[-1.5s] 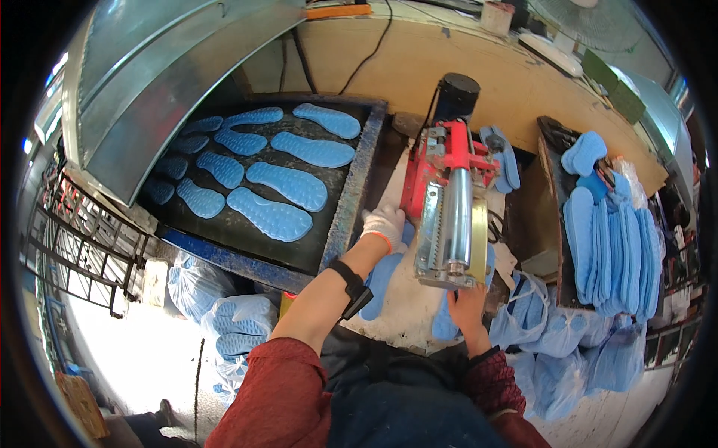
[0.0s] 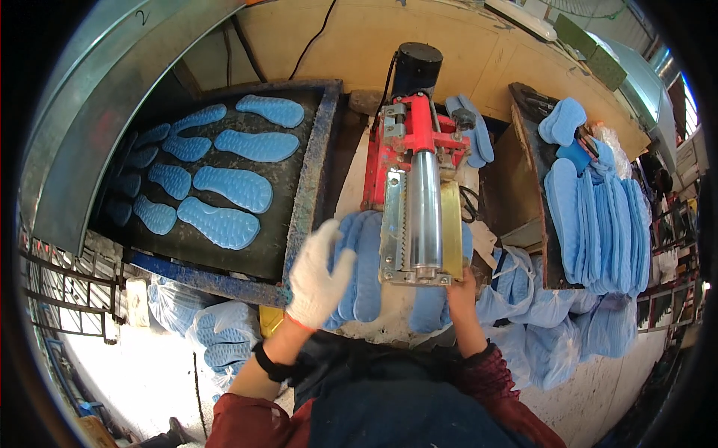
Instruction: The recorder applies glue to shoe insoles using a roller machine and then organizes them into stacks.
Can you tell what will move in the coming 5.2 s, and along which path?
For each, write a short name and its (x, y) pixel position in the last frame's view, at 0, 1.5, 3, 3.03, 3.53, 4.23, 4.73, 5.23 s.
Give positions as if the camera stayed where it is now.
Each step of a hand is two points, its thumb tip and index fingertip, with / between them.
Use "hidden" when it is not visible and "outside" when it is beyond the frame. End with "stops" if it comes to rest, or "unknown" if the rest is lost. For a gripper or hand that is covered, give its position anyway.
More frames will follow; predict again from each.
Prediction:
blue insole: hidden (398, 188) (335, 286) (334, 288) (415, 315) (455, 255) (448, 253) (454, 258)
left hand: (352, 254)/(332, 221) (379, 208)/(391, 182) (311, 264)/(323, 250) (312, 266)/(322, 252) (299, 208)/(292, 195) (311, 210)/(305, 196) (309, 214)/(304, 192) (310, 209)/(299, 188)
right hand: (437, 270)/(444, 256) (429, 277)/(429, 266) (379, 302)/(360, 293) (376, 304)/(357, 295) (425, 300)/(422, 285) (447, 276)/(456, 262) (442, 275)/(452, 262) (468, 310)/(469, 286)

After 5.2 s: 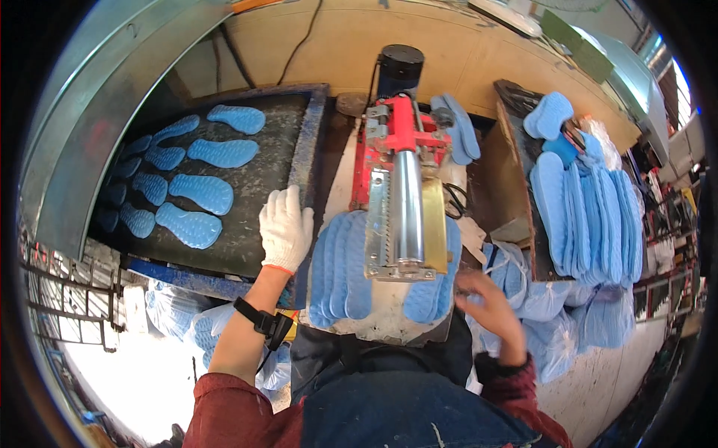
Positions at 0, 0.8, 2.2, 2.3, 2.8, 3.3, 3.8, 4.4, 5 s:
blue insole: (449, 258) (449, 258) (459, 251) (463, 250) (441, 218) (370, 266) (265, 226) (231, 223) (231, 223)
blue insole: hidden hidden hidden hidden hidden hidden (373, 262) (465, 217) (371, 224)
left hand: (310, 210)/(300, 189) (319, 211)/(309, 194) (315, 213)/(304, 189) (313, 213)/(301, 188) (392, 202)/(387, 155) (341, 244)/(361, 230) (216, 221)/(239, 213) (317, 199)/(318, 160) (339, 219)/(354, 198)
right hand: (463, 309)/(464, 285) outside (440, 278)/(452, 266) (451, 275)/(457, 268) (460, 253)/(462, 224) (394, 271)/(396, 257) (377, 267)/(391, 250) (497, 238)/(491, 210) (440, 273)/(455, 251)

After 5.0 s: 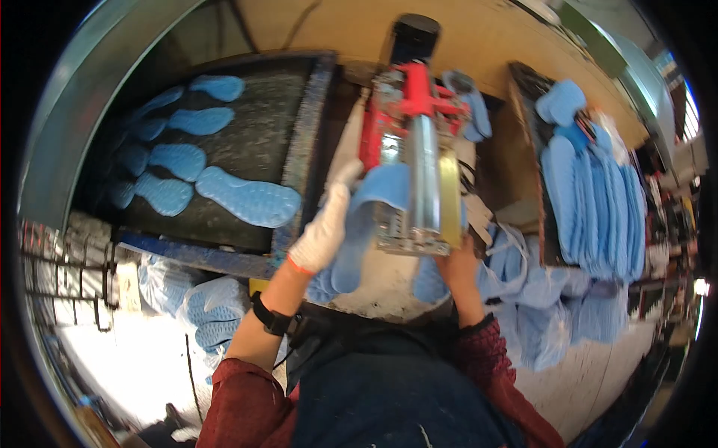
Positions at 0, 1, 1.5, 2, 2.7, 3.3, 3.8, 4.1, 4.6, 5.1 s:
blue insole: (376, 193) (233, 155) stops
blue insole: (350, 258) (479, 182) (407, 184) (331, 188) (271, 111) (256, 114) stops
blue insole: hidden (355, 235) (355, 235) (403, 210) (474, 172) (380, 179) (315, 101) (299, 83) (271, 83) (271, 83)
left hand: (343, 186)/(358, 165) (275, 132)/(273, 110) (365, 180)/(369, 149) (267, 160)/(307, 155) (305, 115)/(312, 98) (351, 176)/(360, 162) (273, 80)/(304, 77) (267, 73)/(281, 73) (364, 222)/(341, 197) (355, 224)/(332, 193)
right hand: (442, 248)/(458, 227) (507, 209)/(503, 185) (476, 235)/(472, 230) (375, 241)/(382, 228) (503, 200)/(494, 169) (441, 245)/(448, 231) (466, 253)/(460, 240) (435, 260)/(443, 244) (441, 248)/(460, 232) (434, 248)/(469, 225)

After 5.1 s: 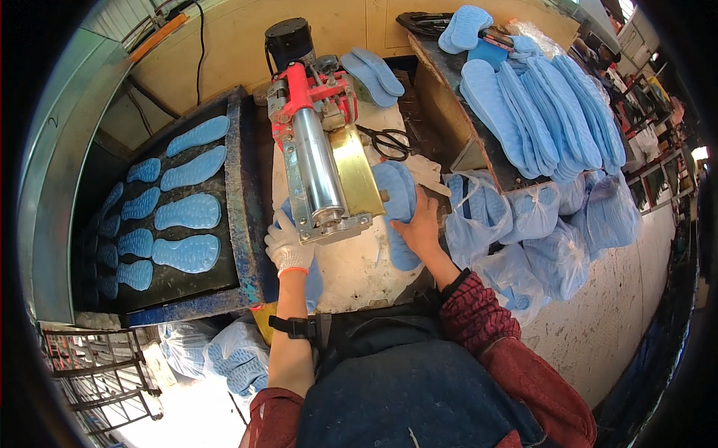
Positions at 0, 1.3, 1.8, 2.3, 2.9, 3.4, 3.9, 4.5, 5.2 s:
blue insole: (395, 193) (396, 275) stops
left hand: (312, 233)/(278, 214) (272, 214)/(248, 188) (267, 207)/(244, 185) (267, 206)/(247, 188) (250, 197)/(236, 185) (211, 189)/(227, 177) (243, 182)/(242, 175) (246, 190)/(238, 180) (252, 190)/(241, 182)
right hand: (394, 223)/(418, 187) (391, 226)/(396, 205) stops

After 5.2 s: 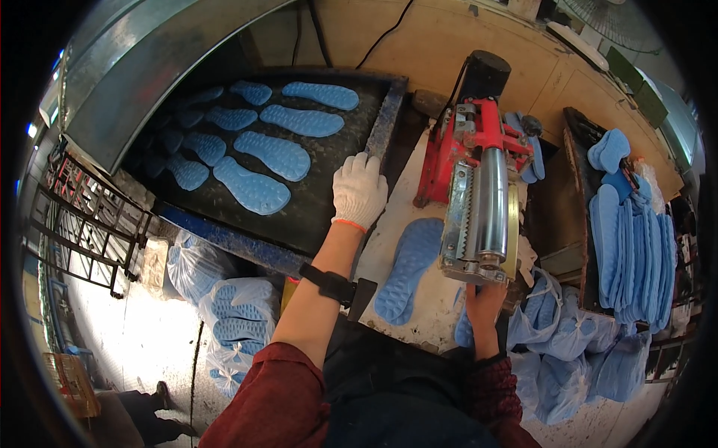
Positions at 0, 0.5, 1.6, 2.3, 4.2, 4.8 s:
blue insole: (463, 328) (463, 328) (463, 328) (463, 328) (417, 251) (333, 208)
blue insole: (409, 270) (409, 270) (409, 270) (409, 270) hidden (525, 236)
left hand: (379, 176)/(374, 163) (378, 175)/(375, 159) (379, 176)/(374, 160) (379, 176)/(374, 160) (385, 211)/(416, 214) (296, 201)/(277, 188)
right hand: (469, 279)/(484, 265) (468, 278)/(485, 265) (467, 280)/(483, 265) (468, 280)/(481, 266) (427, 278)/(434, 259) (504, 262)/(514, 247)

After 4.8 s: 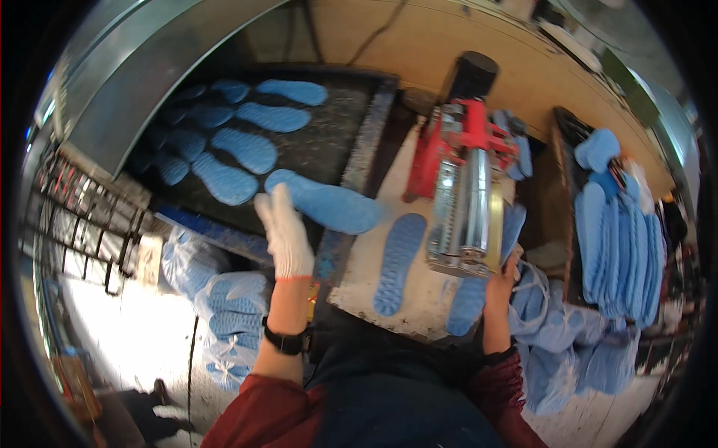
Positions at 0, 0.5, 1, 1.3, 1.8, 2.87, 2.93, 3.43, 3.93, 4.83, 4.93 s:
blue insole: (325, 204) (309, 188) stops
blue insole: (512, 232) (492, 206) (398, 264) (341, 164) (332, 153) stops
blue insole: (466, 305) (466, 305) (466, 305) (466, 305) (465, 305) (515, 202) (463, 194) (375, 200) (377, 120) (343, 114) (348, 110)
blue insole: (398, 263) (398, 263) (398, 263) (398, 263) (398, 263) (398, 263) (398, 263) (398, 263) (439, 248) (535, 265) (546, 260)
left hand: (291, 197)/(272, 185) (444, 143)/(442, 121) (378, 229)/(400, 227) (313, 151)/(343, 149) (392, 176)/(370, 143) (457, 215)/(453, 167) (435, 216)/(431, 174) (348, 167)/(385, 171) (352, 97)/(371, 103) (411, 174)/(391, 143) (410, 167)/(392, 136)
right hand: (492, 256)/(502, 242) (516, 242)/(525, 224) (470, 288)/(493, 274) (474, 286)/(490, 274) (472, 287)/(492, 277) (503, 272)/(514, 260) (486, 275)/(494, 264) (400, 264)/(419, 236) (451, 278)/(458, 264) (518, 283)/(524, 270) (524, 280)/(531, 268)

